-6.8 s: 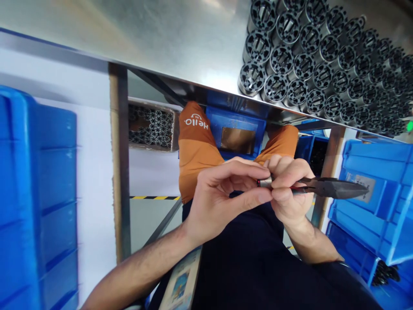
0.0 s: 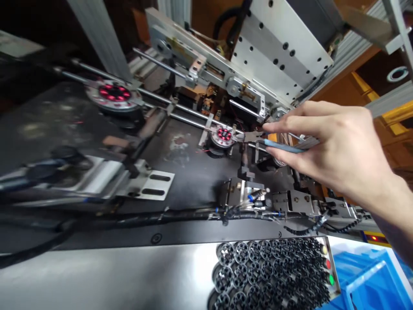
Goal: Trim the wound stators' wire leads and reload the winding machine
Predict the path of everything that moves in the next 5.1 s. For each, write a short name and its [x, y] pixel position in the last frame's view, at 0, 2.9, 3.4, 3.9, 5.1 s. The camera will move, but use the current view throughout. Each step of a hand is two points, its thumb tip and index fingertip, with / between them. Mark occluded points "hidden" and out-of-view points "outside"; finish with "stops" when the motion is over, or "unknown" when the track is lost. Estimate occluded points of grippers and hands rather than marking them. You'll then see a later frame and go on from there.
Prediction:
blue-handled cutting pliers: [265, 140] [131, 78] outside [320, 279] [319, 285]
red-wire wound stator: [114, 93] [114, 93] [114, 93] [114, 93] [126, 97]
right hand: [272, 146]/[265, 129] [144, 88]/[133, 67] outside/[393, 262] [314, 299]/[310, 269] [224, 148]/[227, 135]

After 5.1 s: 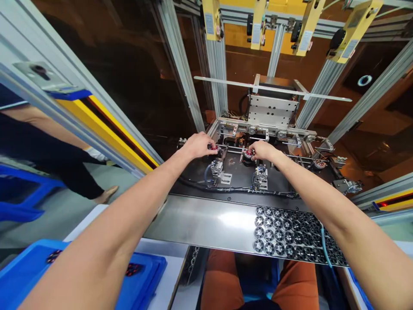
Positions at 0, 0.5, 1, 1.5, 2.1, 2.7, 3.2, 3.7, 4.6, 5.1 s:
red-wire wound stator: [213, 148] [213, 147] [217, 148] [217, 148] [216, 145] [215, 145] [207, 134] [222, 214] stops
red-wire wound stator: [250, 153] [249, 150] [251, 153] [252, 152] [242, 145] [234, 210] stops
left hand: [217, 152]/[213, 149] [218, 152]/[213, 148] [217, 151]/[215, 147] [220, 150]/[218, 146] [220, 151]/[218, 147] [219, 152]/[217, 147] [211, 143]/[208, 142] [226, 223]/[224, 221] [282, 163]/[276, 158] [278, 162]/[274, 157]
right hand: [249, 159]/[250, 154] [248, 158]/[250, 153] [249, 157]/[252, 152] [251, 157]/[253, 152] [241, 152]/[243, 152] [237, 215]/[234, 214] [305, 195]/[301, 189] [317, 169]/[318, 163] [311, 167]/[314, 164] unknown

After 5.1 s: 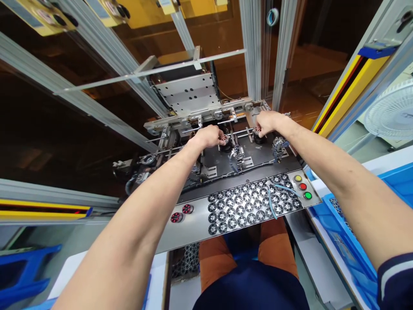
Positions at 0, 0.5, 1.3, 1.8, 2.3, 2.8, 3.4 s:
copper-wire wound stator: [224, 139] [225, 139] [224, 139] [217, 128] [170, 235] [172, 230] [172, 230]
copper-wire wound stator: [259, 128] [259, 128] [258, 126] [231, 137] [191, 223] [187, 223] [187, 223]
left hand: [225, 143]/[221, 139] [225, 144]/[222, 139] [227, 142]/[223, 139] [218, 132]/[215, 130] [173, 236]/[172, 238] [211, 230]/[209, 229] [212, 233]/[209, 228]

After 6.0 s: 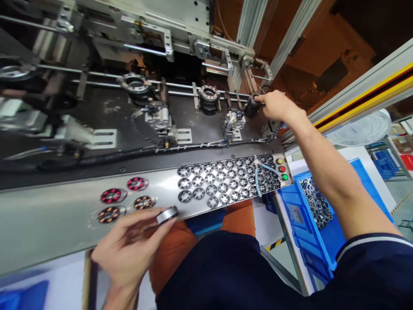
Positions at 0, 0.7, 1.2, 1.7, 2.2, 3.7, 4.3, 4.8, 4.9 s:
bare black stator core: [167, 215] [195, 133] [212, 91] [213, 91] [216, 91] [208, 92] stops
bare black stator core: hidden hidden hidden hidden hidden [165, 262] [124, 57] [136, 80] [136, 80]
bare black stator core: hidden hidden hidden hidden hidden [183, 204] [192, 214] [190, 220] [189, 219]
left hand: [175, 215]/[161, 213] [184, 246]/[159, 240] [169, 257]/[176, 266] [171, 250]/[177, 260] [174, 250]/[179, 259] [186, 209]/[187, 197] [187, 217]/[194, 212] [185, 224]/[190, 219] [185, 223]/[189, 219]

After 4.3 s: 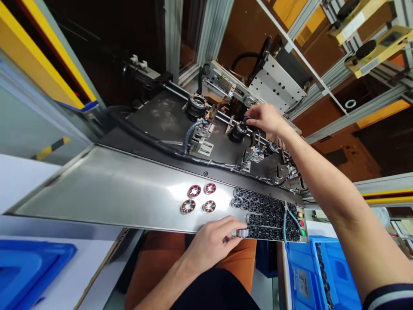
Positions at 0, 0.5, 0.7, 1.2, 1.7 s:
bare black stator core: [248, 119] [242, 127] [243, 127] [242, 128] [240, 131]
bare black stator core: [242, 232] [242, 238] [242, 237] [242, 237] [234, 228]
left hand: [235, 234]/[246, 231] [233, 240]/[246, 237] [234, 239]/[246, 236] [234, 239]/[246, 235] [237, 233]/[230, 221]
right hand: [248, 124]/[245, 119] [241, 130]/[245, 124] [240, 129]/[244, 123] [241, 128]/[244, 123] [248, 141]/[238, 127]

